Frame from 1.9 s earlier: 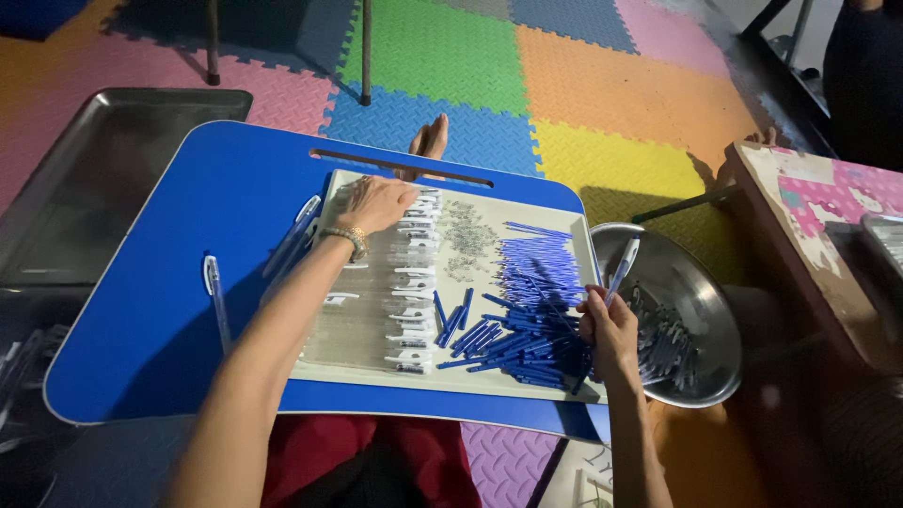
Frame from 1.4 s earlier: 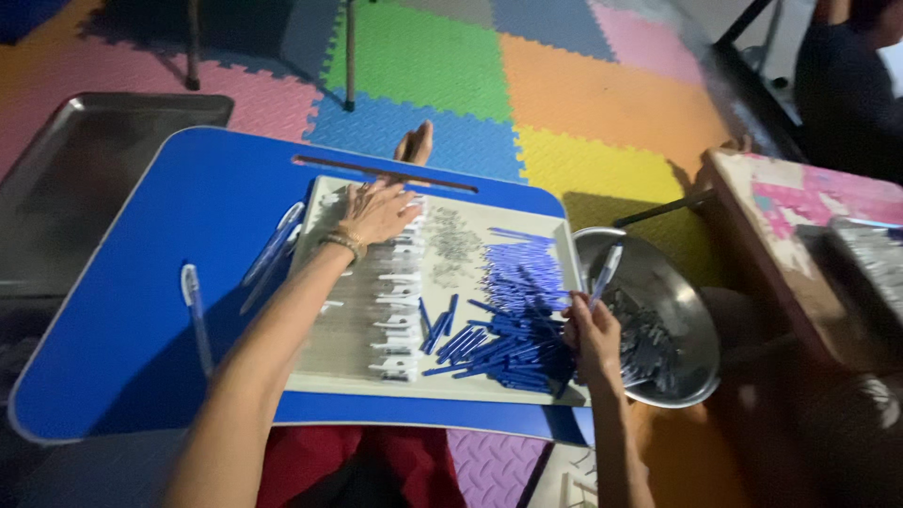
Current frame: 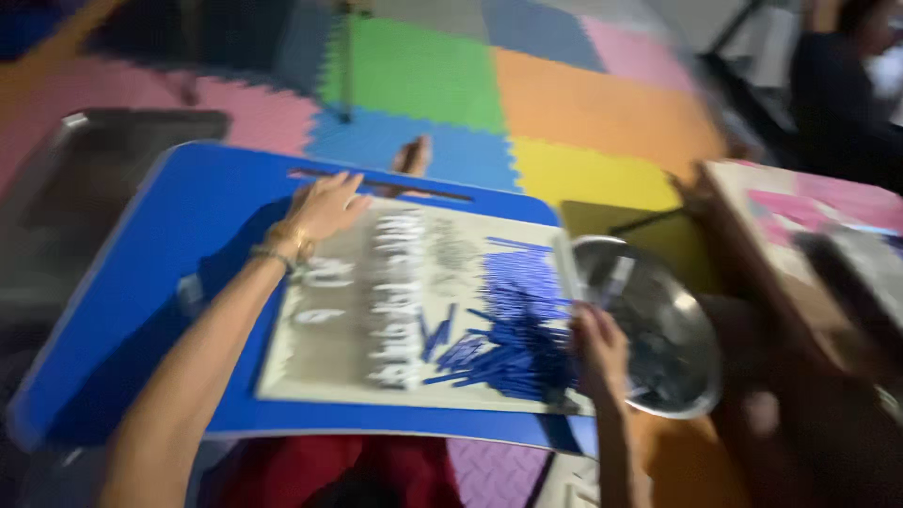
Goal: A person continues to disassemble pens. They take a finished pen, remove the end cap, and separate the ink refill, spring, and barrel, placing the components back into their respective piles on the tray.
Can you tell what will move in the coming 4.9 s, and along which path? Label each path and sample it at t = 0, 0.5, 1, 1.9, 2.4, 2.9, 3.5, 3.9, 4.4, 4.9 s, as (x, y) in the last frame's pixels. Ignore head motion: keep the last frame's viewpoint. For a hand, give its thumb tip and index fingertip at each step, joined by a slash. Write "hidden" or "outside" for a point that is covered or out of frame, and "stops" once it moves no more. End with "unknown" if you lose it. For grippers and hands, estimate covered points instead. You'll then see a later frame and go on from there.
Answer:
clear pen with white clip and blue button: (612, 288) (609, 305) (585, 329) (499, 318) (502, 321) (467, 419) (496, 265) (525, 246) (572, 267) (519, 287)
clear pen with white clip: hidden (269, 251) (286, 242) (377, 321) (387, 328) (406, 346) (400, 358) (393, 390) (397, 392) (414, 385)
left hand: (366, 197)/(360, 176) (290, 244)/(279, 243) (319, 242)/(341, 232) (404, 325)/(424, 309) (413, 333)/(430, 310) (415, 351)/(432, 330) (429, 356)/(451, 323) (420, 389)/(450, 328) (417, 397)/(445, 335) (430, 390)/(461, 335)
right hand: (587, 312)/(583, 308) (588, 324)/(574, 319) (552, 326)/(522, 336) (441, 311)/(443, 307) (438, 313)/(441, 313) (425, 354)/(428, 347) (465, 294)/(450, 284) (503, 264)/(484, 287) (540, 283)/(533, 292) (497, 311)/(489, 307)

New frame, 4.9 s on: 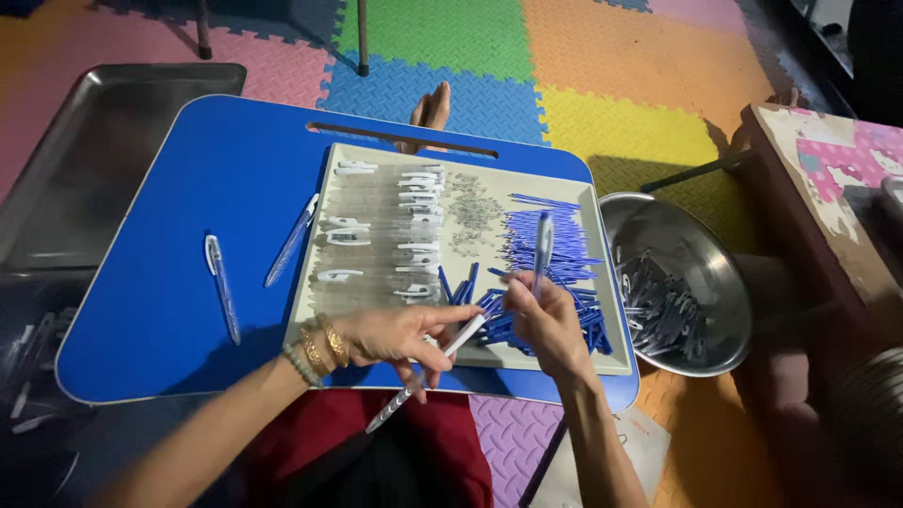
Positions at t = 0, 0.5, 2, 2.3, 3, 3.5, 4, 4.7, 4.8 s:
clear pen with white clip and blue button: (542, 257) (622, 237) (584, 249) (564, 249) (572, 270) (561, 275) (552, 278) (548, 284) (551, 285)
clear pen with white clip: (427, 373) (434, 283) (386, 240) (376, 283) (374, 181) (361, 203) hidden hidden hidden
left hand: (447, 367)/(479, 308) (440, 294)/(481, 250) (385, 253)/(391, 238) (374, 291)/(381, 285) (372, 177)/(336, 128) (360, 199)/(341, 186) (360, 213)/(352, 188) (351, 211)/(346, 186) (335, 211)/(328, 183)
right hand: (518, 283)/(509, 279) (589, 246)/(579, 252) (561, 276)/(575, 268) (569, 277)/(577, 265) (564, 296)/(572, 300) (553, 299)/(565, 318) (547, 305)/(555, 314) (542, 308)/(547, 313) (543, 309)/(547, 314)

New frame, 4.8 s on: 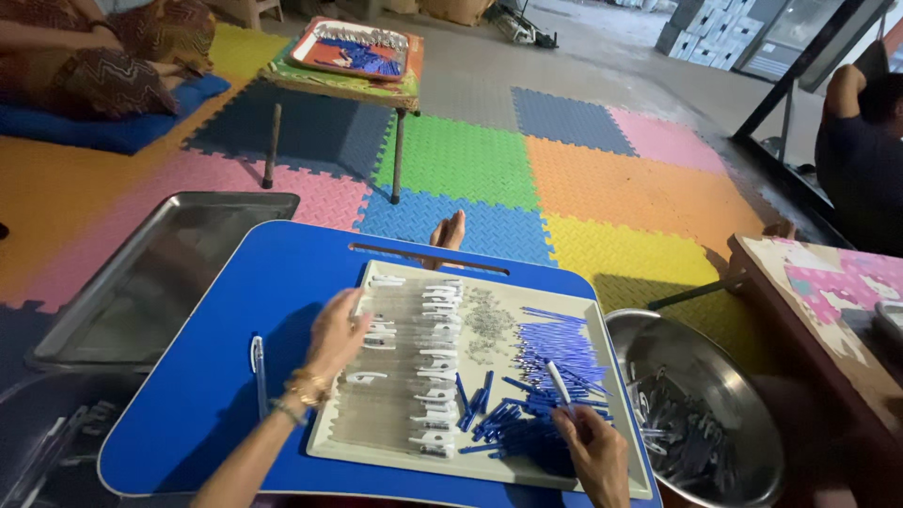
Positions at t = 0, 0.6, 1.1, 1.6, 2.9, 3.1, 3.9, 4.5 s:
clear pen with white clip and blue button: (562, 391) (558, 397) (547, 410) (543, 415) (443, 454) hidden hidden (586, 417)
clear pen with white clip: (260, 377) (260, 384) (252, 391) (257, 397) (395, 404) (399, 407) (434, 387) (451, 413)
left hand: (368, 315)/(365, 291) (276, 353)/(266, 322) (264, 360)/(264, 349) (272, 366)/(268, 344) (398, 411)/(396, 388) (393, 409)/(393, 382) (440, 400)/(450, 390) (463, 411)/(476, 390)
right hand: (555, 414)/(560, 421) (548, 421)/(550, 426) (535, 434)/(533, 437) (530, 437)/(527, 443) (423, 483)/(412, 471) unknown

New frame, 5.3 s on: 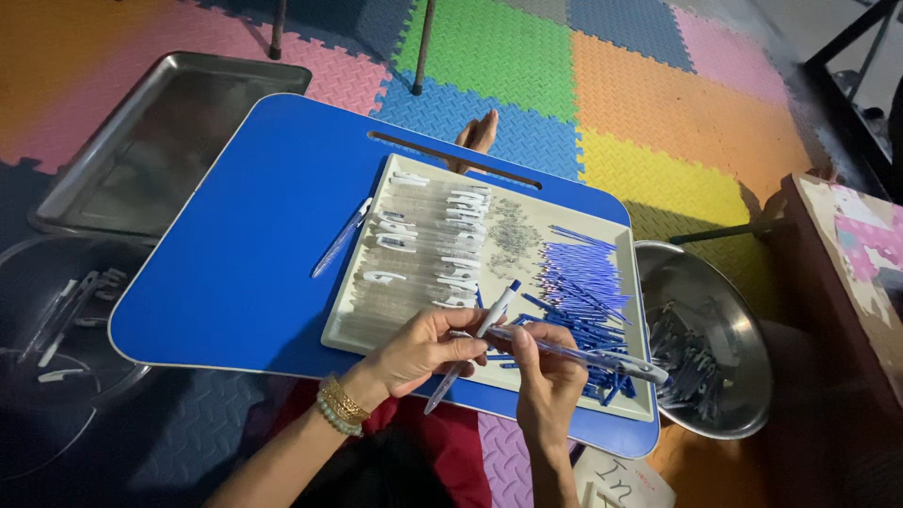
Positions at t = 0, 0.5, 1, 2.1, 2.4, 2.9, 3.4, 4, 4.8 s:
clear pen with white clip and blue button: (586, 356) (541, 429) (572, 361) (580, 288) (637, 283) (571, 296) (557, 293) (622, 298) (623, 295)
clear pen with white clip: (473, 346) (471, 349) (466, 347) (473, 363) (447, 382) (473, 335) (478, 305) (485, 265) (518, 256)
left hand: (486, 347)/(505, 323) (488, 345)/(504, 324) (478, 349)/(498, 331) (487, 353)/(509, 335) (477, 360)/(500, 334) (493, 341)/(496, 331) (511, 312)/(506, 309) (498, 284)/(507, 270) (513, 250)/(511, 259)
right hand: (520, 333)/(521, 332) (489, 349)/(498, 349) (512, 339)/(512, 345) (543, 312)/(519, 329) (600, 297)/(581, 307) (549, 312)/(518, 306) (530, 317)/(519, 322) (590, 321)/(579, 331) (615, 313)/(620, 319)

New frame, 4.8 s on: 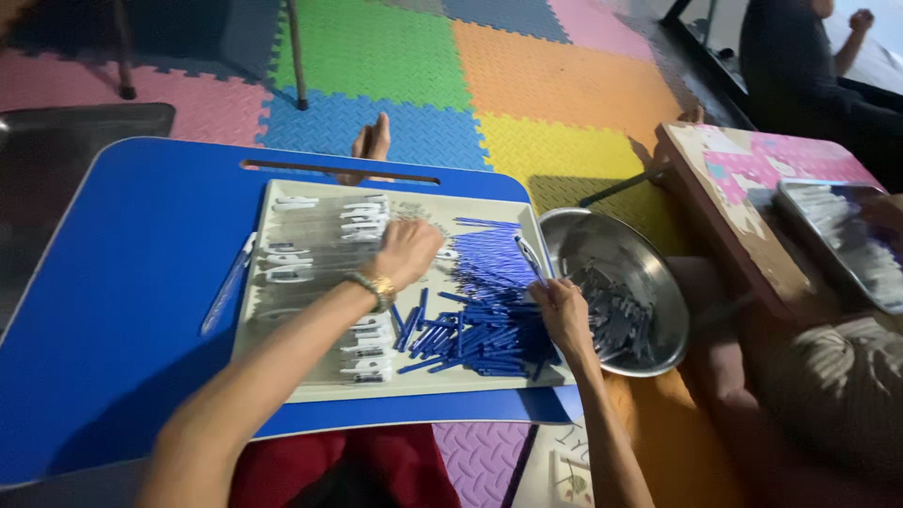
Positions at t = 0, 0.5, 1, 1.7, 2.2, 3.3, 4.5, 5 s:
clear pen with white clip and blue button: (535, 267) (586, 301) (580, 305) (577, 309) (577, 309) (576, 307) (653, 341) (485, 332)
clear pen with white clip: (430, 253) (351, 184) (348, 198) (288, 165) (301, 194) hidden hidden hidden
clear pen with white clip: (229, 284) (229, 284) (229, 284) hidden hidden hidden (240, 294) (349, 351)
left hand: (424, 249)/(424, 257) (353, 197)/(364, 190) (348, 201)/(357, 202) (304, 153)/(264, 142) (300, 184)/(260, 166) (351, 202)/(357, 200) (276, 294)/(282, 260) (380, 338)/(396, 315)
right hand: (531, 286)/(538, 290) (570, 321)/(570, 311) (566, 322)/(559, 317) (563, 326)/(555, 321) (560, 327)/(554, 321) (562, 327)/(558, 327) (618, 327)/(580, 331) (424, 330)/(422, 324)

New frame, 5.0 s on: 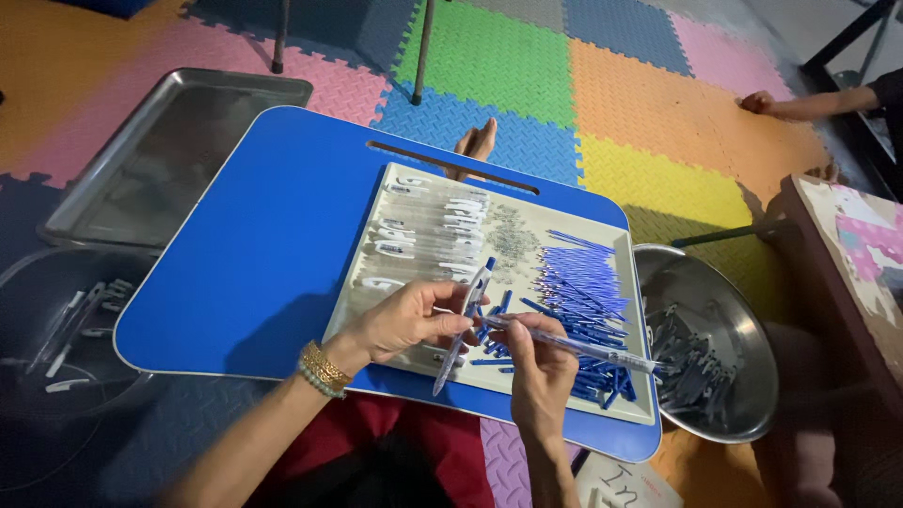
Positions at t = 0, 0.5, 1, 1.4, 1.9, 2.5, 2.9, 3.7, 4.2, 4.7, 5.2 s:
clear pen with white clip and blue button: (576, 344) (572, 353) (559, 394) (565, 360) (594, 282) (642, 292) (564, 310) (607, 284) (622, 285) (620, 294) (621, 299)
clear pen with white clip: (464, 325) (467, 340) (466, 355) (464, 356) (462, 395) (452, 403) (448, 403) (453, 410) (458, 413) (455, 426) (438, 413)
thin blue ink refill: hidden hidden hidden hidden hidden (507, 339) (505, 340) (543, 339) (552, 339) (550, 348) (538, 358)
left hand: (471, 325)/(488, 307) (482, 345)/(497, 321) (482, 354)/(496, 332) (480, 355)/(497, 336) (485, 396)/(514, 338) (470, 402)/(501, 336) (470, 400)/(498, 337) (477, 409)/(511, 354) (479, 412)/(515, 358) (500, 389)/(520, 370) (502, 378)/(504, 387)
right hand: (514, 328)/(513, 322) (510, 332)/(510, 328) (491, 344)/(495, 342) (532, 338)/(524, 338) (546, 306)/(523, 312) (605, 313)/(592, 315) (555, 336)/(550, 343) (576, 309)/(567, 331) (591, 307)/(583, 326) (585, 311)/(573, 329) (588, 319)/(577, 333)

